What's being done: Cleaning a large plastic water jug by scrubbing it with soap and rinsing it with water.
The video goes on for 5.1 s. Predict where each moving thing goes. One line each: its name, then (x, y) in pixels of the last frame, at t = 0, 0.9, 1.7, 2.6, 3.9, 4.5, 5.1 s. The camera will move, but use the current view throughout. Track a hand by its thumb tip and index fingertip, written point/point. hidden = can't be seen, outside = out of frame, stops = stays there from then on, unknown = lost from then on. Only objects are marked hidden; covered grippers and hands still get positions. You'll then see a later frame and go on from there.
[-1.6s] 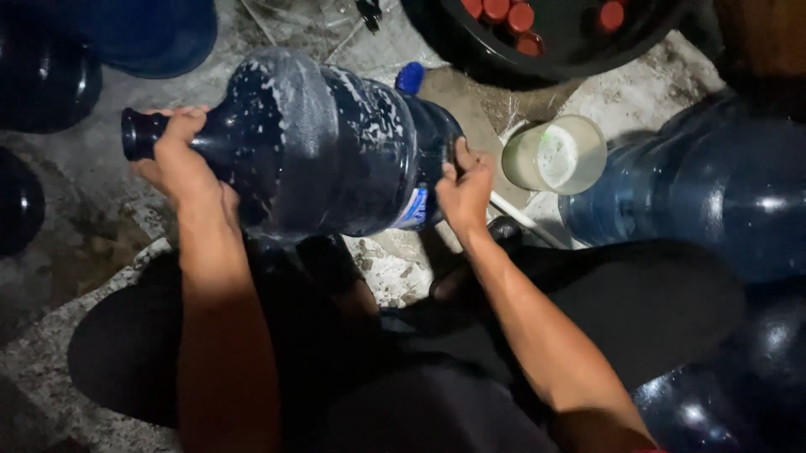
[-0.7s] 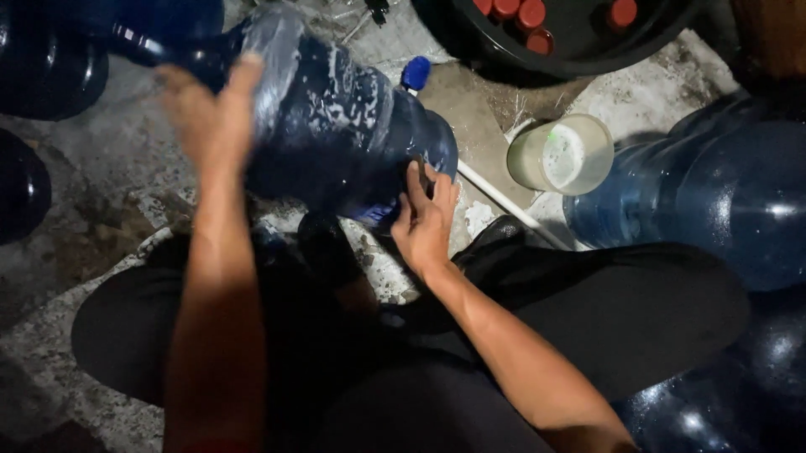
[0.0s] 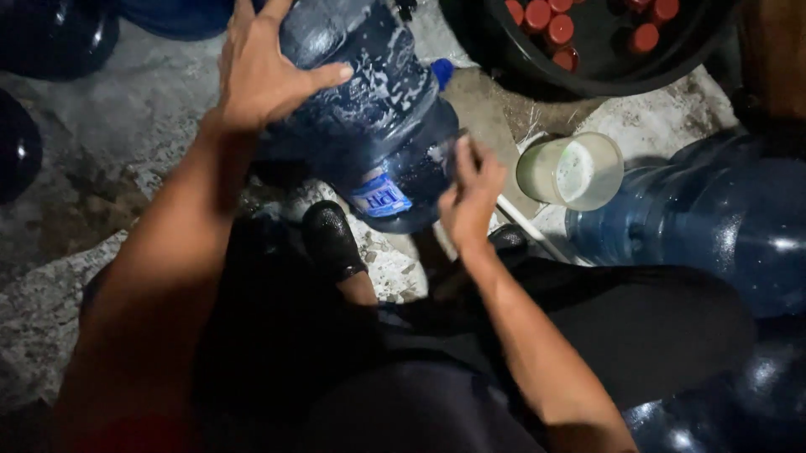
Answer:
soapy blue water jug: (359, 101) (366, 105) (366, 110) (366, 115) (379, 116) (368, 117) (373, 119)
small hand scrub brush: (456, 157) (425, 177) (449, 179) (457, 169) (458, 160) (455, 175) (446, 191)
left hand: (339, 75)/outside (348, 89)/outside (345, 89)/(324, 4) (324, 105)/outside (334, 125)/(341, 8) (320, 112)/(325, 2) (322, 116)/(333, 7)
right hand: (462, 182)/(465, 134) (429, 218)/(413, 170) (454, 209)/(443, 163) (460, 190)/(465, 156) (449, 167)/(455, 155) (457, 196)/(463, 161) (449, 214)/(453, 175)

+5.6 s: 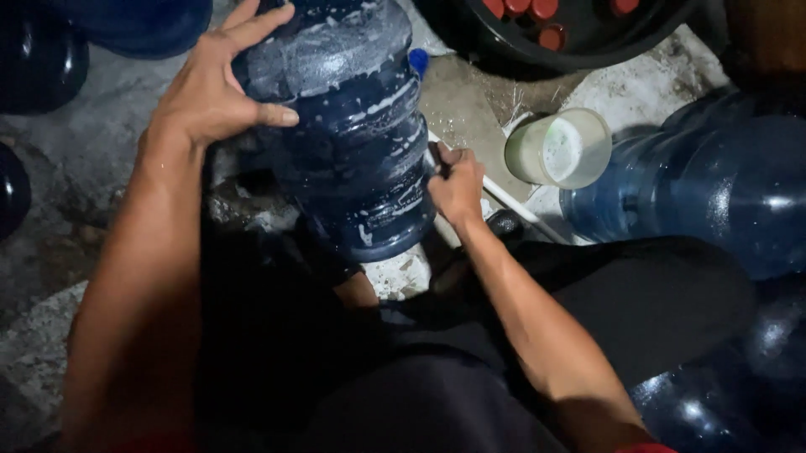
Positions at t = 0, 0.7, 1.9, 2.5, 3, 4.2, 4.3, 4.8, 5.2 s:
soapy blue water jug: (343, 121) (346, 122) (340, 111) (341, 113) (346, 123) (431, 130) (430, 131) (389, 112) (376, 75)
small hand scrub brush: (436, 159) (436, 152) (436, 183) (389, 243) (433, 230) (426, 104) (414, 107) (494, 38) (516, 64)
left hand: (287, 127)/(287, 13) (283, 137)/(297, 20) (290, 108)/(277, 2) (295, 102)/(256, 11) (304, 117)/(262, 25) (338, 171)/(341, 143) (305, 154)/(330, 163) (337, 106)/(311, 23) (375, 71)/(384, 35)
right hand: (438, 173)/(447, 157) (444, 144)/(432, 149) (430, 191)/(435, 181) (401, 265)/(392, 224) (450, 205)/(430, 198) (435, 154)/(411, 90) (420, 147)/(400, 81) (512, 69)/(490, 2) (511, 100)/(528, 33)

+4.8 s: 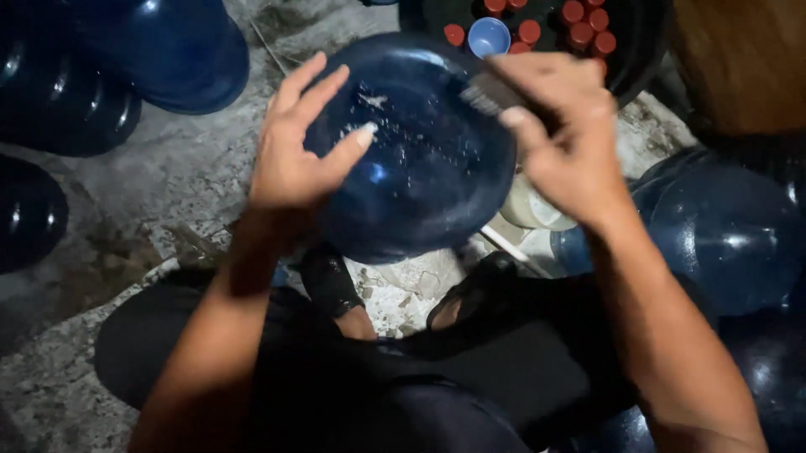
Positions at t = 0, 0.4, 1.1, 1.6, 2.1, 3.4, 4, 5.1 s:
soapy blue water jug: (405, 148) (396, 119) (381, 113) (382, 116) (377, 125) (388, 125) stops
small hand scrub brush: (494, 93) (512, 113) (451, 155) (464, 127) (425, 137) (488, 119) (495, 173) (511, 149)
left hand: (362, 142)/(345, 76) (396, 116)/(403, 88) (423, 210)/(392, 115) (424, 202)/(385, 108) (419, 201)/(384, 109) (441, 220)/(394, 117) (432, 215)/(390, 121) (427, 219)/(394, 134)
right hand: (509, 118)/(491, 67) (508, 142)/(522, 90) (457, 199)/(446, 156) (475, 168)/(461, 124) (452, 187)/(410, 136) (504, 166)/(483, 104) (483, 199)/(505, 164) (499, 180)/(523, 136)

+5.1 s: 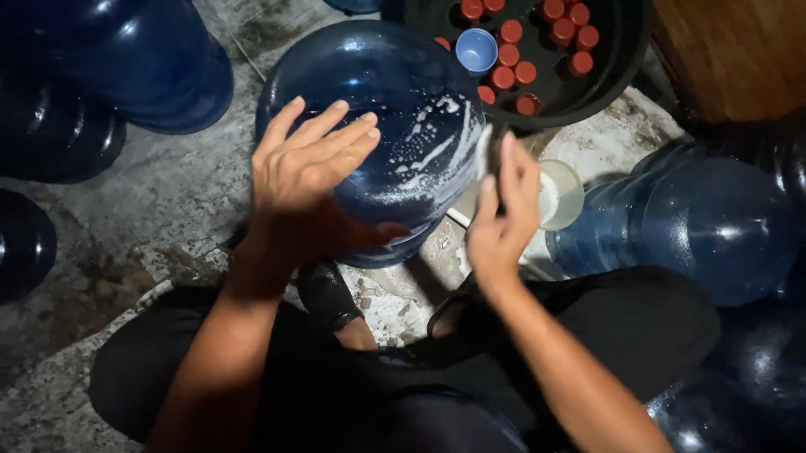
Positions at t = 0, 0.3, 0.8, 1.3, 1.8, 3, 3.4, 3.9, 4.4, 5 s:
soapy blue water jug: (373, 136) (369, 135) (344, 131) (348, 134) stops
small hand scrub brush: (494, 151) (489, 159) (446, 190) (462, 152) (423, 153) (460, 194) (471, 182) (429, 195) (462, 131) (465, 125)
left hand: (414, 225)/(377, 142) (421, 225)/(374, 135) (405, 204)/(351, 112) (410, 199)/(364, 120) (411, 219)/(370, 124) (413, 205)/(374, 132) (405, 194)/(374, 134) (383, 210)/(386, 145) (401, 209)/(379, 139) (409, 204)/(379, 136)
right hand: (484, 182)/(505, 137) (479, 189)/(498, 146) (436, 225)/(436, 193) (452, 185)/(466, 144) (443, 201)/(409, 137) (445, 217)/(466, 189) (455, 195)/(482, 158) (429, 232)/(425, 197) (486, 181)/(452, 119) (487, 176)/(463, 106)

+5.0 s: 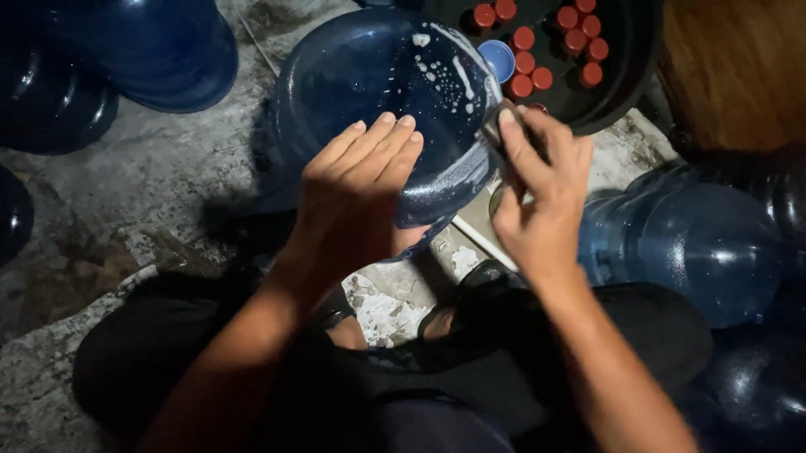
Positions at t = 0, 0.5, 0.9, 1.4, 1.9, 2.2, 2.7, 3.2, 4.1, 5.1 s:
soapy blue water jug: (385, 130) (389, 128) (389, 129) (398, 130) (401, 135) (408, 136) (399, 130) (401, 128) (383, 130) (380, 129)
small hand scrub brush: (501, 131) (474, 208) (509, 168) (478, 165) (509, 132) (536, 132) (507, 195) (515, 181) (491, 183) (484, 174)
left hand: (435, 204)/(415, 133) (432, 216)/(413, 133) (420, 213)/(419, 137) (421, 219)/(420, 153) (437, 226)/(429, 160) (437, 232)/(434, 168) (432, 228)/(424, 154) (428, 215)/(433, 145) (411, 217)/(426, 142) (418, 221)/(428, 147)
right hand: (515, 183)/(502, 112) (457, 245)/(462, 209) (500, 199)/(521, 160) (486, 203)/(473, 162) (535, 173)/(500, 113) (541, 165)/(542, 111) (485, 219)/(523, 185) (490, 202)/(531, 173) (472, 209)/(503, 179) (474, 211)/(489, 167)

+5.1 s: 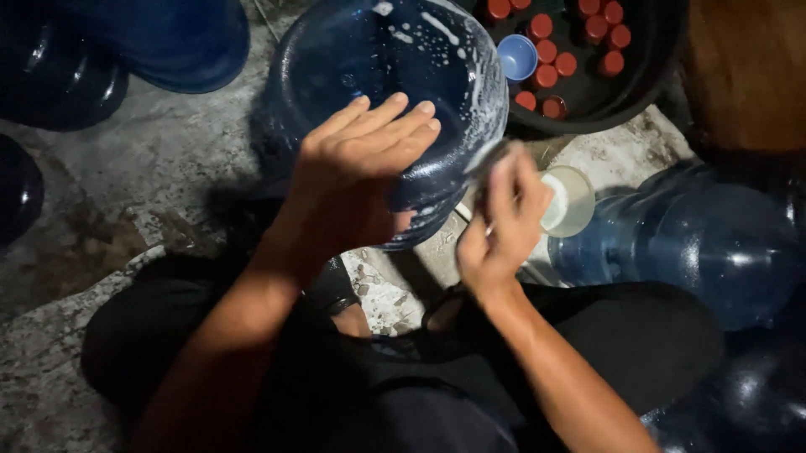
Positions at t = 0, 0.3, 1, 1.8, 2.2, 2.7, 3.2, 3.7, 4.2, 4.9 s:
soapy blue water jug: (387, 113) (381, 113) (383, 117) (391, 122) (399, 121) (411, 124) (396, 119) (392, 116) (383, 115) (382, 116)
small hand scrub brush: (491, 164) (495, 162) (448, 186) (496, 124) (478, 133) (477, 178) (509, 177) (499, 178) (442, 206) (507, 167)
left hand: (423, 210)/(436, 133) (417, 196)/(430, 129) (400, 187)/(409, 122) (429, 188)/(415, 115) (420, 210)/(423, 125) (434, 218)/(437, 135) (427, 189)/(417, 120) (420, 196)/(417, 110) (411, 180)/(409, 109) (413, 201)/(416, 115)
right hand: (480, 202)/(497, 156) (487, 209)/(493, 156) (450, 235)/(436, 185) (523, 172)/(485, 114) (493, 187)/(460, 123) (503, 241)/(461, 174) (489, 207)/(522, 172) (484, 205)/(497, 173) (429, 251)/(430, 206) (494, 199)/(512, 152)

